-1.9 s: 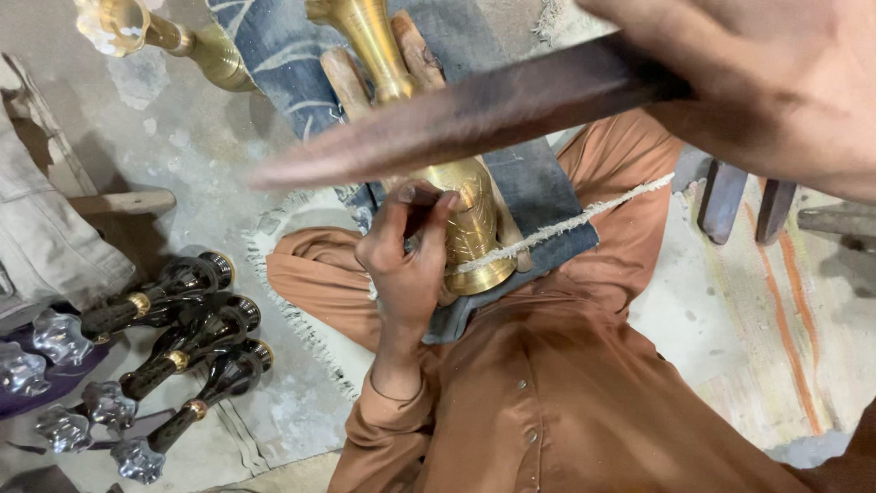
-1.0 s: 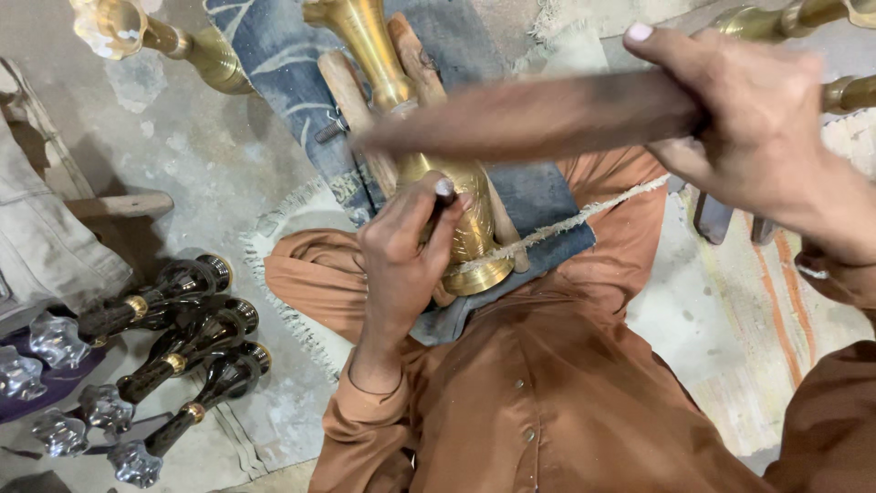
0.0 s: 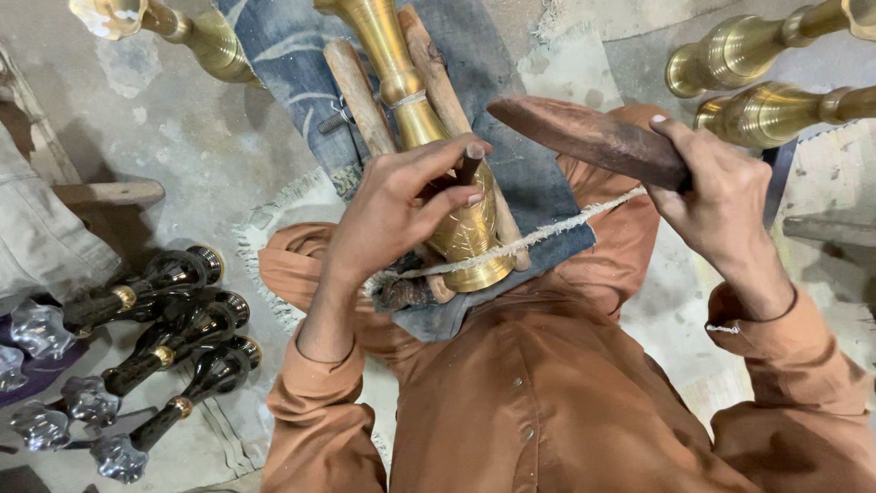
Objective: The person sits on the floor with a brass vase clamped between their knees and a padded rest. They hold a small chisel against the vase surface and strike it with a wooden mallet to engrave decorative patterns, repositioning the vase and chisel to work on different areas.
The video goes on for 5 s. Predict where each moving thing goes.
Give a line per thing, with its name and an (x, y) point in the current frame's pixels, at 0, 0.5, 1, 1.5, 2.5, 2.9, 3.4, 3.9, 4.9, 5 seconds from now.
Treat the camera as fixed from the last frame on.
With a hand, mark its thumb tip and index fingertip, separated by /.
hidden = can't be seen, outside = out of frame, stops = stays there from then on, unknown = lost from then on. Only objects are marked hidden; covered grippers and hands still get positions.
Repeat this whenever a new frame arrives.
wooden mallet stick: (595, 141) (635, 118) (597, 117) (712, 74) (467, 119) (417, 50) (545, 120) (545, 119) (509, 132) (531, 135)
small metal chisel: (468, 167) (487, 172) (472, 182) (485, 189) (431, 202) (437, 203) (436, 201) (419, 204) (435, 199) (436, 204)
left hand: (481, 194)/(485, 142) (486, 199)/(503, 152) (481, 195)/(469, 172) (481, 208)/(490, 169) (456, 200)/(440, 195) (460, 202)/(445, 198) (458, 196)/(440, 188) (447, 194)/(424, 192) (463, 196)/(444, 185) (464, 198)/(447, 180)
right hand: (648, 168)/(660, 123) (674, 147)/(720, 102) (669, 126)/(677, 72) (662, 147)/(699, 94) (622, 110)/(581, 53) (611, 104)/(565, 39) (645, 98)/(601, 38) (687, 75)/(606, 25) (644, 112)/(603, 28) (658, 99)/(625, 39)

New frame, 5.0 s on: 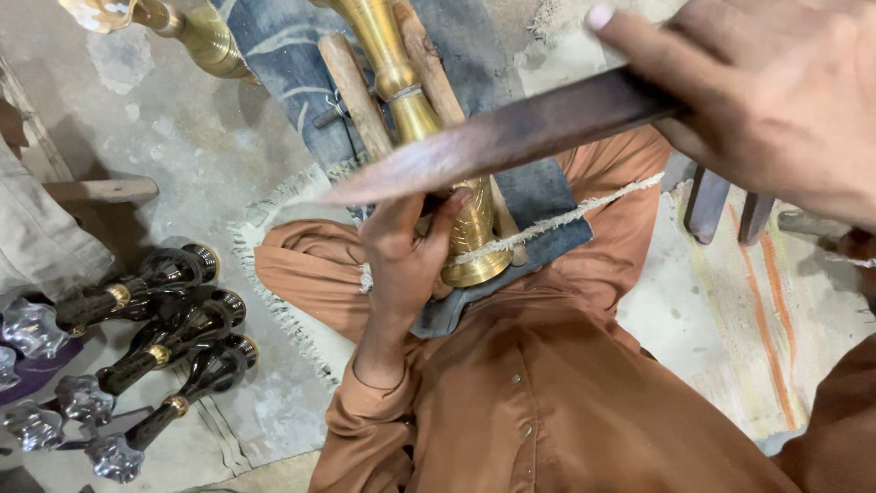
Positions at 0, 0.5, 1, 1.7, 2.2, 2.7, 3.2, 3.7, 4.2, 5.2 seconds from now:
wooden mallet stick: (527, 130) (559, 38) (562, 138) (552, 125) (631, 102) (635, 139) (634, 183) (643, 177) (647, 179) (608, 225)
small metal chisel: (433, 200) (432, 194) (465, 187) (471, 176) (332, 165) (358, 87) (376, 103) (384, 143) (466, 166) (523, 217)
engraved brass vase: (415, 120) (415, 120) (415, 120) (415, 120) (415, 120) (418, 132) (426, 150) (429, 163) (415, 195) (415, 195)
left hand: (461, 193)/(444, 176) (458, 189)/(435, 181) (472, 197)/(472, 169) (477, 197)/(470, 171) (372, 172)/(356, 153) (396, 91)/(388, 87) (423, 107)/(389, 119) (424, 139)/(391, 152) (472, 195)/(485, 150) (498, 248)/(559, 224)
right hand: (654, 93)/(620, 32) (690, 89)/(683, 12) (651, 127)/(634, 66) (623, 132)/(617, 76) (607, 179)/(640, 145) (591, 221)/(613, 201) (596, 246)/(617, 237) (598, 245)/(627, 224) (596, 261)/(622, 235) (582, 278)/(631, 234)

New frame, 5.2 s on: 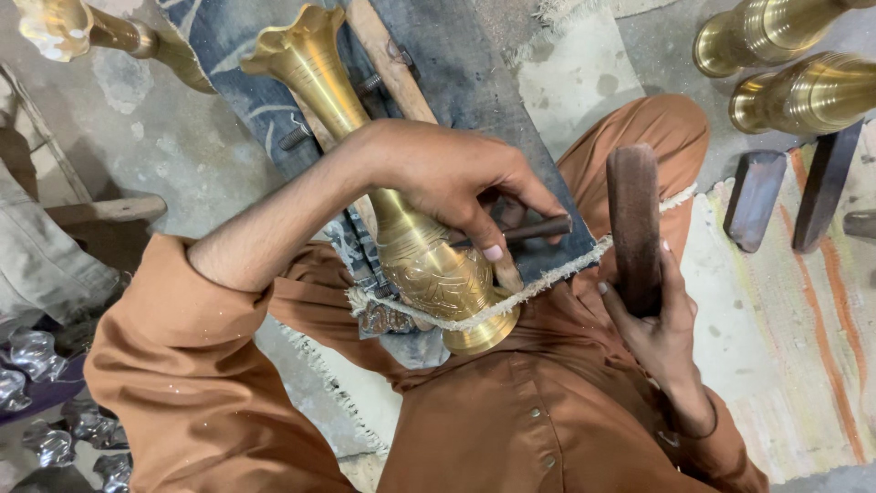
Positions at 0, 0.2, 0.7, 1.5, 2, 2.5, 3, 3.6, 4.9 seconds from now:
wooden mallet stick: (635, 230) (630, 232) (704, 222) (738, 183) (691, 160) (603, 176) (612, 105) (593, 137) (594, 127)
small metal chisel: (527, 231) (528, 234) (530, 233) (525, 230) (524, 214) (511, 194) (487, 176) (478, 183) (462, 190)
left hand: (498, 267)/(569, 237) (499, 269)/(576, 234) (497, 271)/(579, 239) (491, 261)/(560, 220) (491, 248)/(546, 196) (495, 234)/(535, 164) (488, 217)/(495, 145) (478, 219)/(483, 150) (470, 226)/(463, 166)
right hand: (605, 288)/(661, 241) (605, 289)/(662, 242) (620, 282)/(692, 242) (611, 266)/(673, 222) (617, 250)/(668, 199) (635, 231)/(669, 155) (654, 185)/(676, 84) (659, 186)/(676, 71) (690, 169)/(664, 68)

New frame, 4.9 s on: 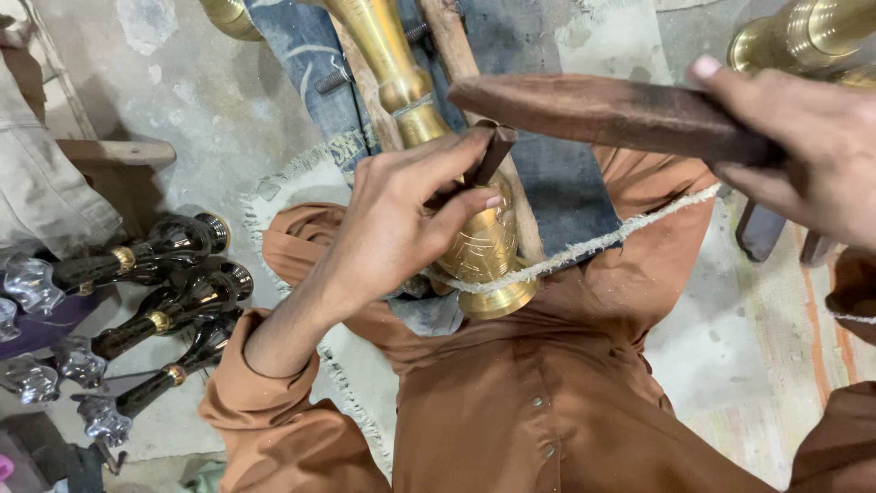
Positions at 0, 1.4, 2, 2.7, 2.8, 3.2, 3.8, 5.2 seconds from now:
wooden mallet stick: (623, 118) (749, 74) (669, 116) (646, 149) (661, 153) (684, 157) (740, 78) (567, 149)
small metal chisel: (490, 160) (488, 173) (394, 164) (473, 269) (475, 264) (461, 253) (408, 244) hidden
engraved brass vase: (424, 130) (424, 130) (424, 130) (440, 113) (441, 111) (444, 88) (451, 115) (451, 115)
left hand: (494, 198)/(495, 134) (492, 203)/(492, 144) (428, 193)/(402, 144) (476, 260)/(480, 233) (474, 252)/(478, 227) (450, 241)/(465, 216) (429, 242)/(416, 225) (464, 214)/(435, 210)
right hand: (712, 170)/(703, 61) (697, 168)/(771, 57) (685, 206)/(736, 111) (624, 260)/(635, 217) (629, 261)/(645, 219) (652, 260)/(671, 218) (732, 210)/(750, 133) (444, 259)/(362, 209)

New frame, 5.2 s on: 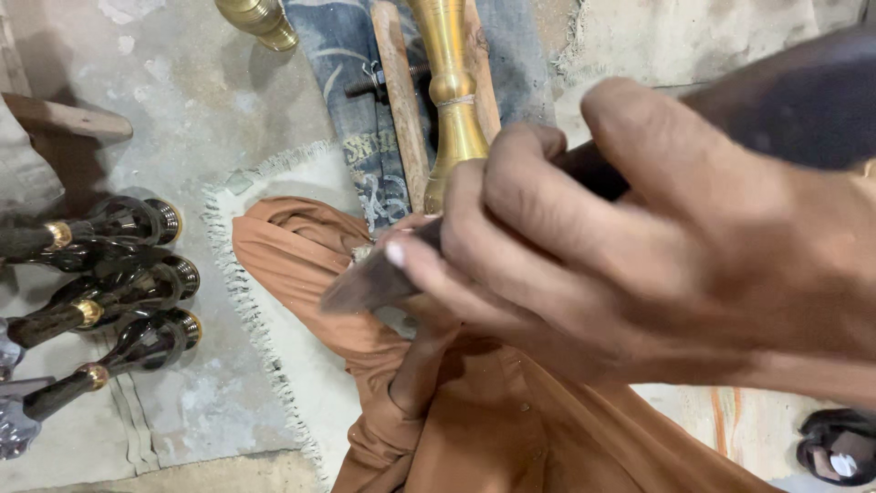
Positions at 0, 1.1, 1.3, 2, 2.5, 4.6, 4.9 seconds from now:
wooden mallet stick: (602, 167) (386, 239) (508, 120) (449, 210) (421, 215) hidden (656, 78)
small metal chisel: hidden hidden hidden (403, 288) (402, 283) (447, 166) (451, 156)
left hand: (443, 230)/(416, 223) (446, 238)/(424, 231) (461, 243)/(439, 236) (431, 232)/(411, 224) (430, 233)/(411, 224) (465, 190)/(454, 146) (472, 182)/(460, 142)
right hand: (480, 250)/(414, 197) (499, 215)/(384, 148) (483, 228)/(428, 161) (558, 195)/(417, 151) (573, 190)/(418, 159) unknown

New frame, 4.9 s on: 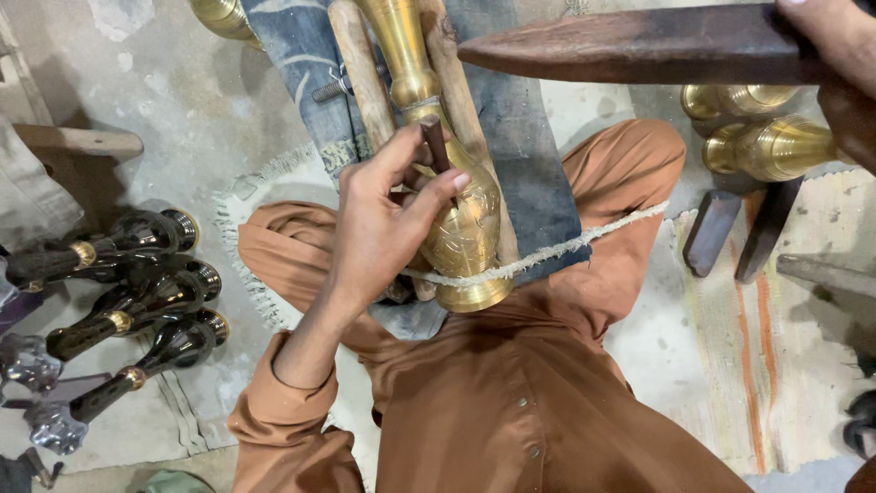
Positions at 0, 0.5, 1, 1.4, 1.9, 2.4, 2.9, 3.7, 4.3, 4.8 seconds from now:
wooden mallet stick: (657, 45) (652, 52) (602, 142) (623, 166) (809, 141) (642, 197) (654, 217) (660, 270) (759, 166) (606, 149)
small metal chisel: (438, 151) (462, 147) (497, 164) (509, 176) (507, 181) (520, 166) (535, 211) (529, 230) (514, 193) (498, 164)
left hand: (461, 176)/(447, 135) (477, 177)/(464, 128) (494, 197)/(505, 153) (496, 209)/(530, 161) (496, 212)/(533, 164) (501, 207)/(545, 156) (507, 235)/(570, 201) (491, 244)/(562, 232) (496, 221)/(540, 176) (485, 193)/(494, 145)
right hand: (752, 108)/(731, 15) (710, 120)/(702, 36) (693, 175)/(707, 118) (652, 213)/(693, 169) (696, 213)/(770, 168) (658, 244)/(694, 198) (649, 273)/(694, 234) (639, 276)/(700, 272) (653, 252)/(702, 207) (694, 207)/(717, 118)

